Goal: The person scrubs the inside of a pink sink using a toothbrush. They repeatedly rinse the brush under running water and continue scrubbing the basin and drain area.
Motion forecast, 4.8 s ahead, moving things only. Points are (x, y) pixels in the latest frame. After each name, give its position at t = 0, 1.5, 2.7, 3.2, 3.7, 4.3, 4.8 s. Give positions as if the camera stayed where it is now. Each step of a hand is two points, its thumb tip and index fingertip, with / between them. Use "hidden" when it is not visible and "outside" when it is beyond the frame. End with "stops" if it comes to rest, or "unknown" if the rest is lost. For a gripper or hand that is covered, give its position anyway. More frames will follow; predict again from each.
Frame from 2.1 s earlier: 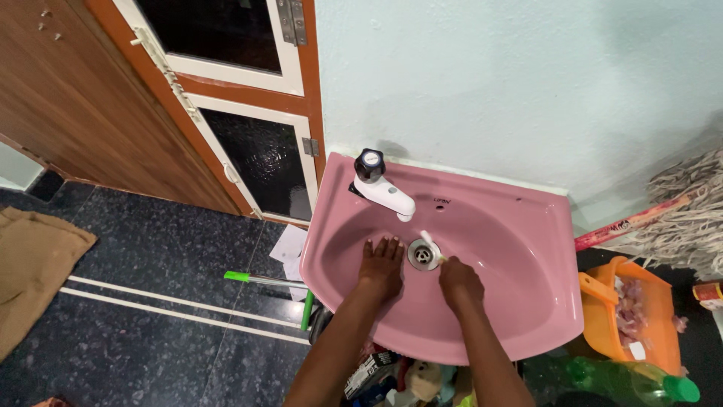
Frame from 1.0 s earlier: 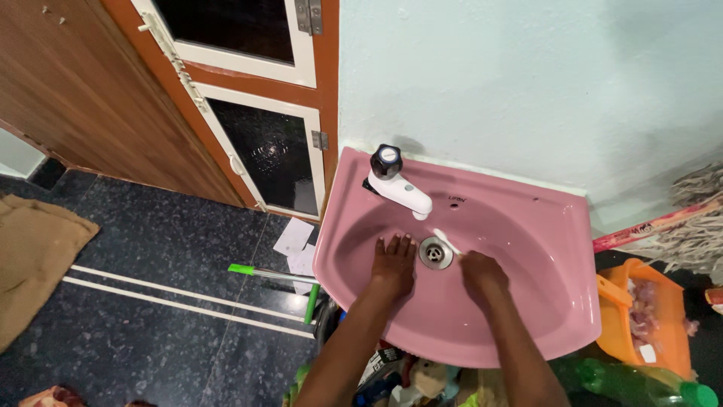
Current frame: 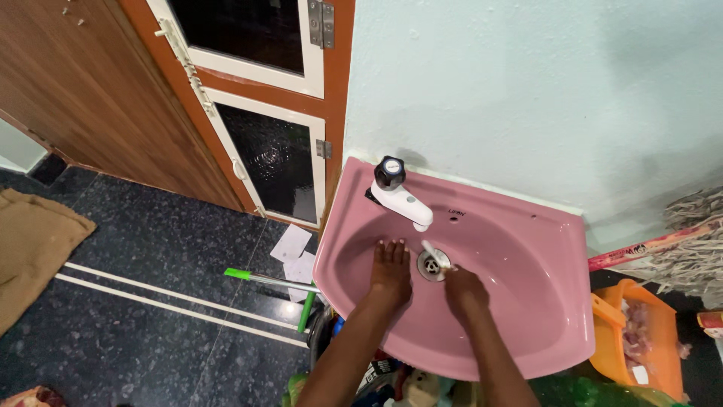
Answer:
white and green toothbrush: (447, 271) (479, 277) (515, 295) (497, 306) (504, 297) (487, 301) (490, 295)
right hand: (450, 271)/(449, 278) (478, 280)/(483, 288) (513, 298)/(498, 271) (483, 303)/(475, 285) (489, 293)/(480, 275) (477, 295)/(466, 277) (479, 288)/(469, 271)

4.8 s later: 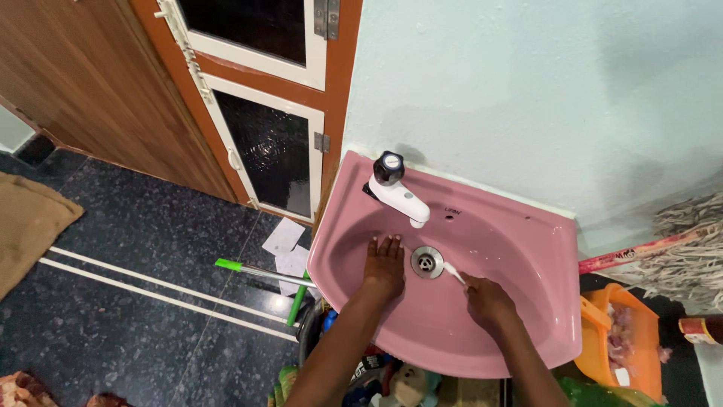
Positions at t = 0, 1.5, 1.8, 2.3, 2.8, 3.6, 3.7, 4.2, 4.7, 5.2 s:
white and green toothbrush: (479, 295) (423, 273) hidden hidden hidden (422, 289) (430, 283) (415, 286) (419, 295) (422, 305)
left hand: (402, 276)/(399, 245) (394, 267)/(392, 237) (396, 263)/(392, 234) (390, 262)/(386, 233) (387, 272)/(384, 241) (382, 267)/(382, 250) (382, 267)/(382, 250) (389, 274)/(386, 248) (383, 247)/(384, 234) (389, 251)/(381, 252)
right hand: (468, 287)/(459, 271) (422, 270)/(412, 253) (402, 270)/(398, 264) (399, 272)/(394, 263) (396, 271)/(385, 260) (415, 283)/(408, 264) (421, 281)/(416, 259) (400, 275)/(391, 262) (391, 274)/(382, 259) (408, 297)/(399, 280)

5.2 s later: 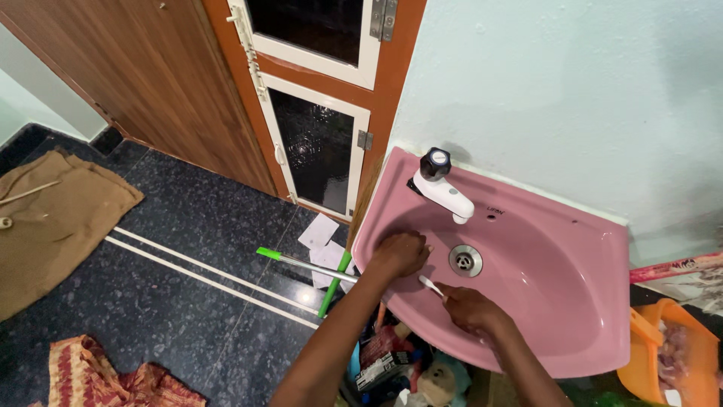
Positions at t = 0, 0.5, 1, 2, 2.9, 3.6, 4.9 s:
white and green toothbrush: (460, 306) (453, 297) (442, 300) hidden (479, 297) (470, 289) (509, 289)
left hand: (430, 249)/(421, 250) (432, 243)/(423, 249) (433, 238)/(423, 249) (434, 238)/(426, 243) (435, 246)/(419, 261) (415, 278)/(418, 250) (441, 301)/(435, 255)
right hand: (446, 298)/(436, 281) (443, 284)/(432, 262) (425, 285)/(417, 278) (408, 280)/(407, 289) (474, 295)/(465, 264) (465, 283)/(450, 259) (496, 282)/(483, 251)

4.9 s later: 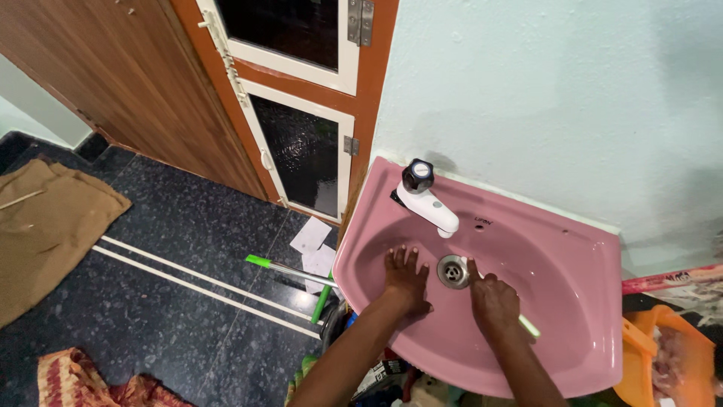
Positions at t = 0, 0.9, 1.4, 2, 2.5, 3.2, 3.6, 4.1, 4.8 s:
white and green toothbrush: (500, 298) (488, 296) (480, 304) (488, 303) (484, 305) (505, 273) (517, 287) (518, 301) (518, 302)
right hand: (487, 291)/(474, 259) (473, 287)/(467, 258) (465, 291)/(456, 262) (471, 288)/(467, 270) (462, 284)/(453, 271) (475, 275)/(466, 268) (487, 281)/(480, 276) (493, 281)/(484, 272) (492, 284)/(484, 275)

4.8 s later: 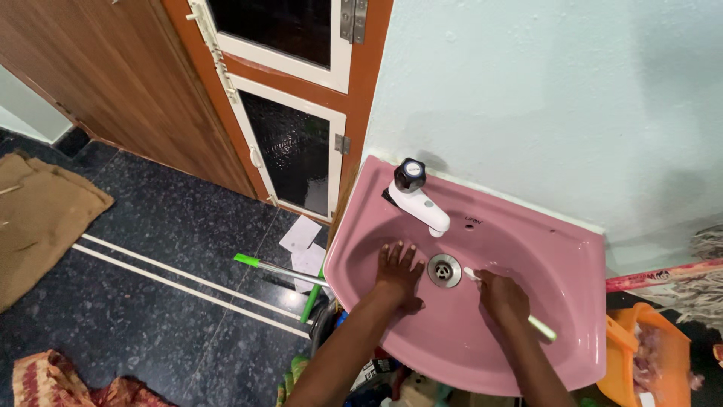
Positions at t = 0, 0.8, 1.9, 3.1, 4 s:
white and green toothbrush: (508, 302) (506, 307) (543, 321) (528, 304) (515, 293)
right hand: (483, 284)/(474, 275) (487, 283)/(481, 272) (511, 302)/(504, 292) (499, 290)/(491, 278) (486, 276)/(480, 262)

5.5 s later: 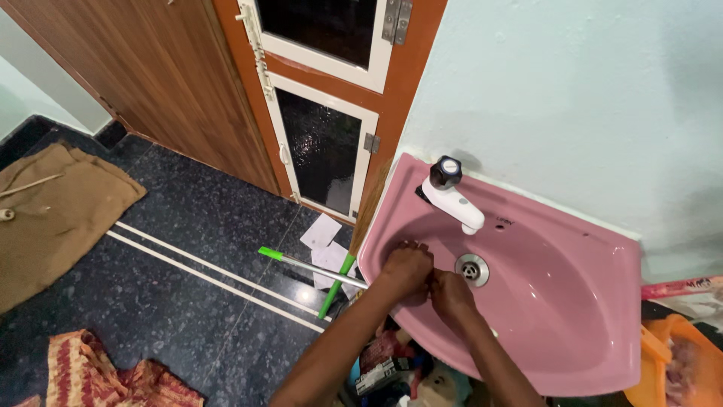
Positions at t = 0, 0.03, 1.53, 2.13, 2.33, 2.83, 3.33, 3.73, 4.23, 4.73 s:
white and green toothbrush: (461, 304) (463, 306) (531, 357) (556, 356) (508, 351) (529, 360) (513, 357) (515, 357) (562, 344) (505, 343)
left hand: (424, 282)/(422, 269) (424, 282)/(422, 267) (440, 241)/(431, 250) (475, 287)/(449, 306) (471, 280)/(446, 304) (473, 287)/(451, 303) (460, 326)/(451, 307) (459, 323)/(463, 322) (458, 322)/(456, 305) (457, 322)/(457, 300)
right hand: (434, 283)/(427, 282) (433, 285)/(426, 288) (494, 344)/(472, 330) (514, 338)/(516, 338) (477, 332)/(467, 326) (500, 338)/(488, 330) (481, 330)/(472, 329) (482, 337)/(487, 328) (564, 354)/(559, 344) (508, 346)/(502, 336)

